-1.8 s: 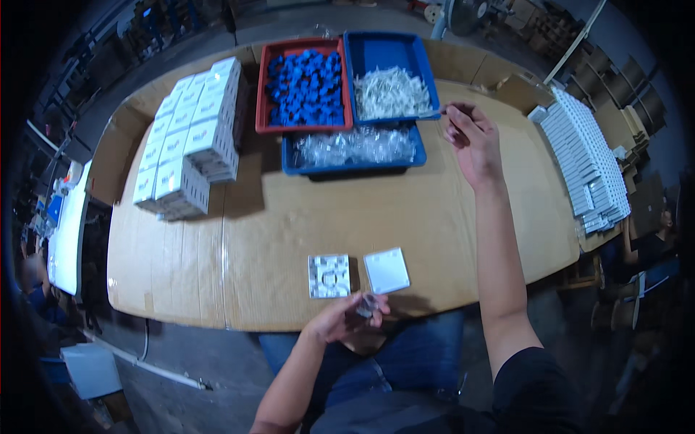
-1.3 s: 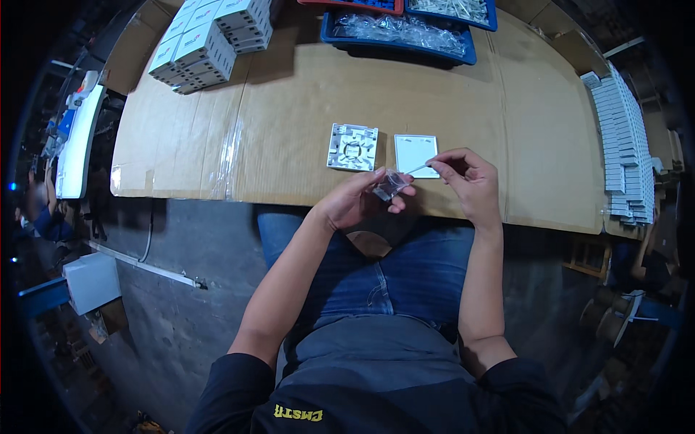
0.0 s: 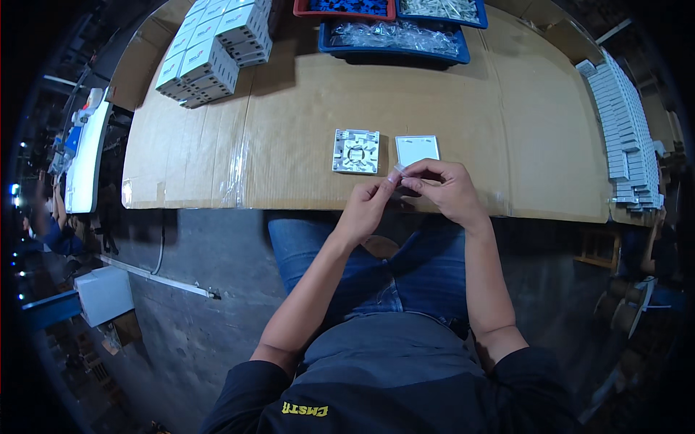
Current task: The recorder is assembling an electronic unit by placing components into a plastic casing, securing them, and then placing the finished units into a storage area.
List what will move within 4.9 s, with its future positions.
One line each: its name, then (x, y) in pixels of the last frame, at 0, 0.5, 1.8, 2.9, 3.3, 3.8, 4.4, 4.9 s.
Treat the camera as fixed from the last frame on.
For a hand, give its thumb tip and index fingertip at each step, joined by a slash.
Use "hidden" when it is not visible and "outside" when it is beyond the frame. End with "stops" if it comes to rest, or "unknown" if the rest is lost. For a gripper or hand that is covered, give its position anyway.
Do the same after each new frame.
small clear bag of parts: (402, 184) (405, 185) (394, 185) (396, 190) (378, 182) (390, 169) stops
left hand: (396, 176)/(412, 189) (395, 176)/(393, 172) (385, 176)/(383, 173) (389, 182)/(387, 178) (362, 167)/(373, 175) (372, 172)/(375, 167) (373, 168)/(369, 157) (380, 176)/(375, 160)
right hand: (409, 184)/(402, 173) (412, 178)/(416, 152) (406, 173)/(402, 169) (400, 179)/(398, 176) (399, 182)/(393, 178) (409, 182)/(407, 172) (402, 179)/(401, 165) (393, 176)/(397, 160)

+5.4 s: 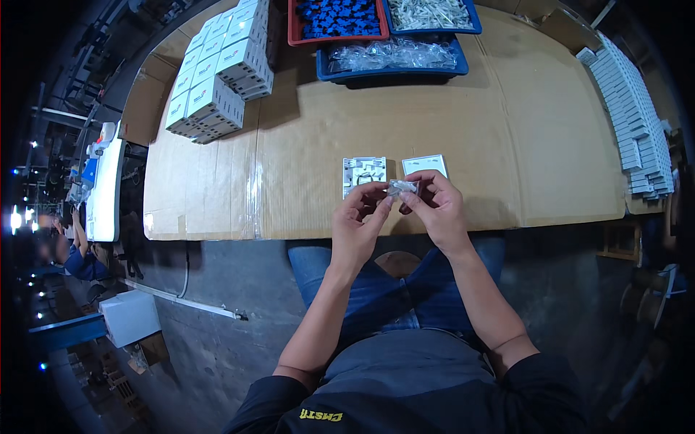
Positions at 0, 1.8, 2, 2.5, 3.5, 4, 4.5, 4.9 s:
small clear bag of parts: (402, 189) (382, 195) (370, 178) (365, 184) (373, 190) stops
left hand: (390, 203)/(386, 185) (379, 202)/(377, 190) (361, 185)/(358, 175) (353, 188)/(353, 178) (360, 213)/(363, 193) (360, 212)/(361, 192) (365, 211)/(362, 192) (367, 212)/(364, 192)
right hand: (407, 195)/(406, 180) (402, 192)/(396, 184) (387, 178)/(384, 169) (378, 180)/(379, 177) (392, 189)/(388, 182) (389, 197)/(392, 191) (395, 203)/(397, 195) (407, 200)/(398, 194)

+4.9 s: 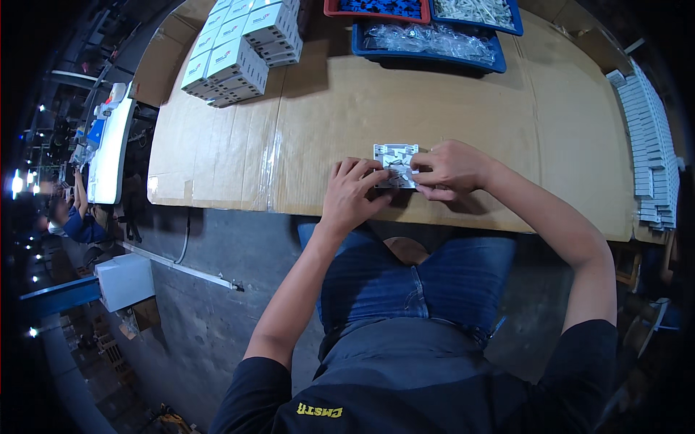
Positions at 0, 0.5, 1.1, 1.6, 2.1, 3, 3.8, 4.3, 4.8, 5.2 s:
left hand: (386, 195)/(387, 175) (391, 193)/(377, 153) unknown
right hand: (429, 189)/(422, 181) (451, 158)/(448, 153) (417, 196)/(417, 186) (409, 208)/(420, 182) (421, 207)/(425, 186) (424, 194)/(429, 173) (433, 163)/(430, 158) (418, 172)/(424, 169) (428, 173)/(429, 165) (420, 161)/(423, 157)

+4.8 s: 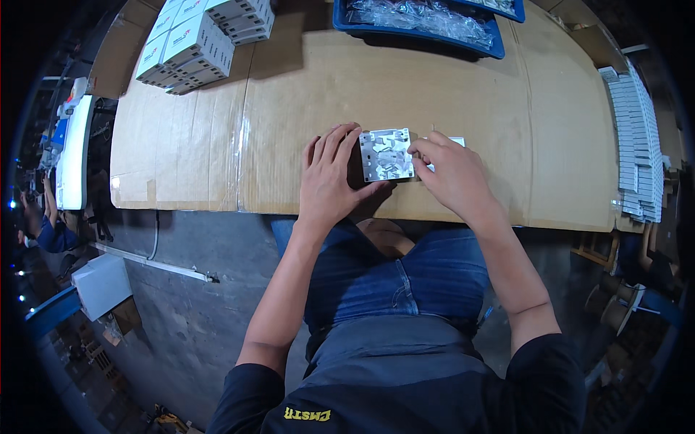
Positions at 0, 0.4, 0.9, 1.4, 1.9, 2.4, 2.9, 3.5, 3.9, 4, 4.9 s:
blue connector: hidden hidden hidden hidden outside outside (557, 71) (423, 148) (400, 147) (387, 139) (365, 136)
right hand: (419, 163)/(419, 153) (413, 152)/(415, 146) outside outside outside outside (570, 75)/(568, 82) (427, 160)/(420, 137) (403, 160)/(399, 136) (393, 156)/(392, 135) (375, 144)/(372, 128)

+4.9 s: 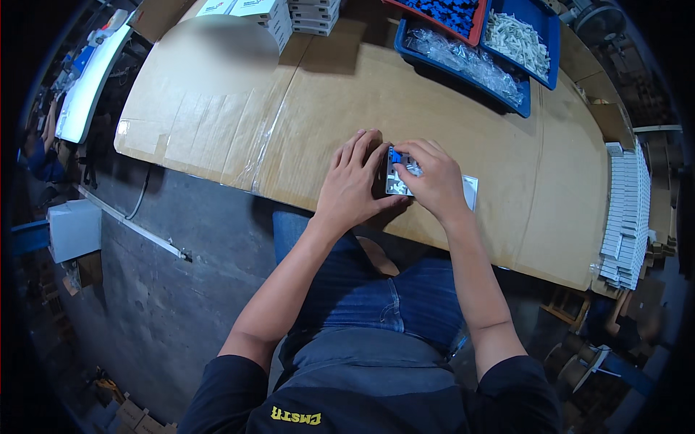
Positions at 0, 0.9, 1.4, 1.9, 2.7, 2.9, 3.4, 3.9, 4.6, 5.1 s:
white plastic casing base: (404, 174) (403, 170) (407, 170) (380, 163) (398, 196) (392, 199) (404, 210) (428, 217) (428, 210) (436, 215)
white square casing lid: (468, 192) (468, 192) (459, 196) (455, 197) (454, 186) (457, 188) (458, 189) (498, 201) (444, 195) (445, 200)
small clear bag of parts: (399, 181) (399, 181) (399, 181) (383, 167) (398, 191) (395, 195) (406, 208) (432, 215) (429, 207) (437, 214)
blue connector: (394, 156) (396, 153) (396, 153) (371, 140) (409, 193) (414, 210) (417, 233) (440, 239) (444, 226) (451, 230)
left hand: (402, 196)/(385, 142) (392, 194)/(385, 145) (398, 195)/(380, 142) (378, 183)/(367, 139) (378, 200)/(391, 167) (382, 197)/(400, 178) (378, 187)/(425, 188) (405, 188)/(447, 190) (402, 185)/(448, 194) (422, 188)/(455, 194)
right hand: (401, 166)/(402, 151) (393, 175)/(398, 152) (461, 227)/(467, 190) (458, 222)/(465, 199) (466, 184)/(474, 176) (460, 204)/(475, 176) (447, 208)/(450, 167) (499, 191)/(470, 163) (450, 196)/(431, 175) (449, 199)/(428, 184)

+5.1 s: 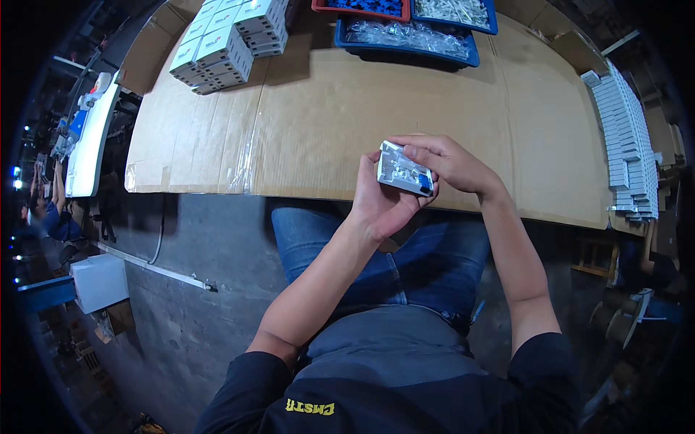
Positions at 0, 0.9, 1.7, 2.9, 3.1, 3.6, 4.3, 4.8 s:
white plastic casing base: (405, 170) (409, 175) (406, 174) (410, 178) (409, 179) (409, 176) (398, 191) (397, 177)
white square casing lid: (397, 146) hidden hidden hidden hidden (399, 153) (391, 174) (413, 172)
left hand: (385, 150)/(416, 146) (389, 149)/(419, 148) (387, 153)/(417, 151) (390, 156)/(421, 155) (391, 156)/(420, 157) (384, 154)/(415, 151) (379, 161)/(410, 160) (384, 139)/(418, 149)
right hand: (406, 148)/(390, 145) (394, 144)/(400, 170) (400, 149)/(388, 156) (399, 152)/(394, 163) (394, 155)/(397, 174) (407, 148)/(391, 160) (396, 178)/(384, 161) (406, 206)/(403, 141)

